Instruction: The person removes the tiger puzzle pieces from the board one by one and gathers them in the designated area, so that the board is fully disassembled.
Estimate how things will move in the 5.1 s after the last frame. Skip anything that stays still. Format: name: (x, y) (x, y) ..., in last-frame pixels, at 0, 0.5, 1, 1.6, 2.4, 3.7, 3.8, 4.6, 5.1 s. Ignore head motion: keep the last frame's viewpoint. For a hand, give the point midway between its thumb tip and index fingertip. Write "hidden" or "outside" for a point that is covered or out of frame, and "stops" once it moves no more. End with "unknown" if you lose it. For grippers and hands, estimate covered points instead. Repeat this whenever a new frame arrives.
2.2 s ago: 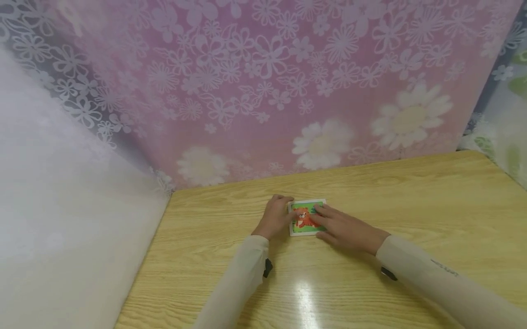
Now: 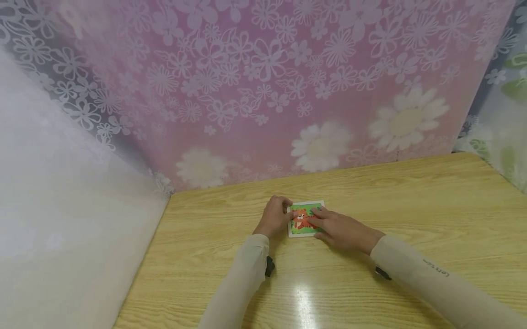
green and orange corner puzzle piece: (296, 208) (296, 208) (295, 208) (295, 208) (268, 216) (256, 225) stops
left hand: (301, 208) (301, 208) (299, 205) (297, 203) (270, 211) (259, 219) (259, 219) (262, 217) (283, 212)

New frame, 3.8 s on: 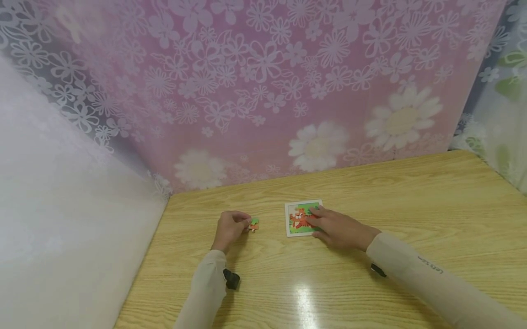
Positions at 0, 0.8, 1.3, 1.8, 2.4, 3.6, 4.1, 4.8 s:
left hand: (257, 219) (260, 217) (281, 212) (294, 213) (298, 218) (297, 216) (295, 213) (294, 211)

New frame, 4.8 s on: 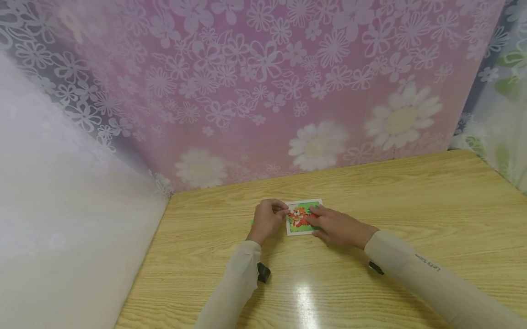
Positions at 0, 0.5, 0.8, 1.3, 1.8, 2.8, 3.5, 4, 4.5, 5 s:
tiger face puzzle piece: (294, 213) (285, 213) (274, 218) (260, 227) (253, 234) stops
left hand: (294, 210) (285, 209) (274, 213) (260, 222) (254, 230) (256, 232) (262, 228) (286, 223) (297, 225) (298, 226)

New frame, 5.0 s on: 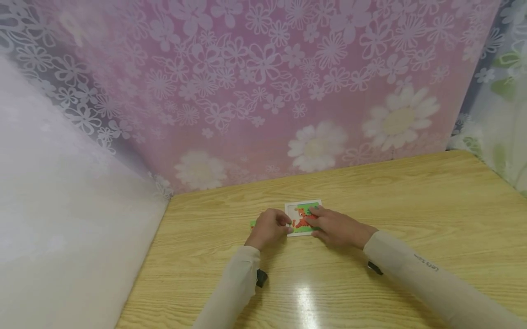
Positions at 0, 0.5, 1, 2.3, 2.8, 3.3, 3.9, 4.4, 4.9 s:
tiger paws corner puzzle piece: (296, 227) (296, 227) (296, 225) (264, 236) (256, 245) (256, 249) stops
left hand: (297, 226) (297, 227) (296, 225) (266, 233) (257, 242) (257, 248) (257, 246) (258, 247) (262, 241)

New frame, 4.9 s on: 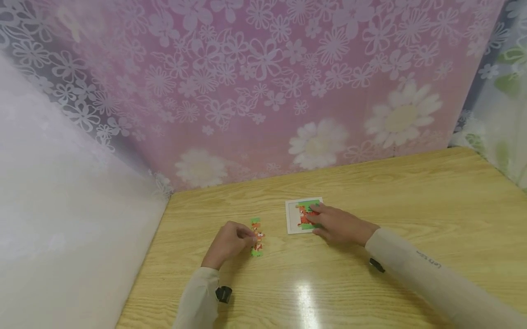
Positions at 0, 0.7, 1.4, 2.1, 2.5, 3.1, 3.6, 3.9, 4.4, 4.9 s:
left hand: (263, 239) (296, 213) (310, 207) stops
right hand: (315, 225) (321, 224) (326, 227) stops

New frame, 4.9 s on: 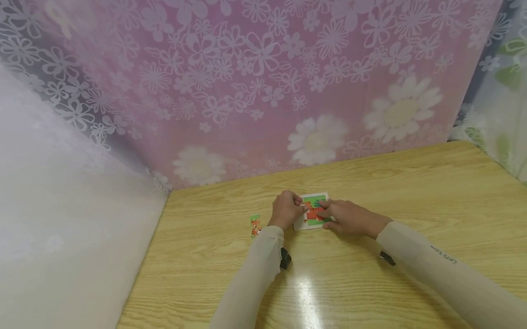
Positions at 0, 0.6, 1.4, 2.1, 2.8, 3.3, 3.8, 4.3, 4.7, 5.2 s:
green edge puzzle piece: (310, 201) (310, 201) (307, 198) (276, 202) (268, 215) (270, 219) stops
left hand: (311, 204) (311, 204) (306, 198) (275, 204) (266, 215) (268, 218) (269, 219) (273, 215) (293, 210) (314, 212)

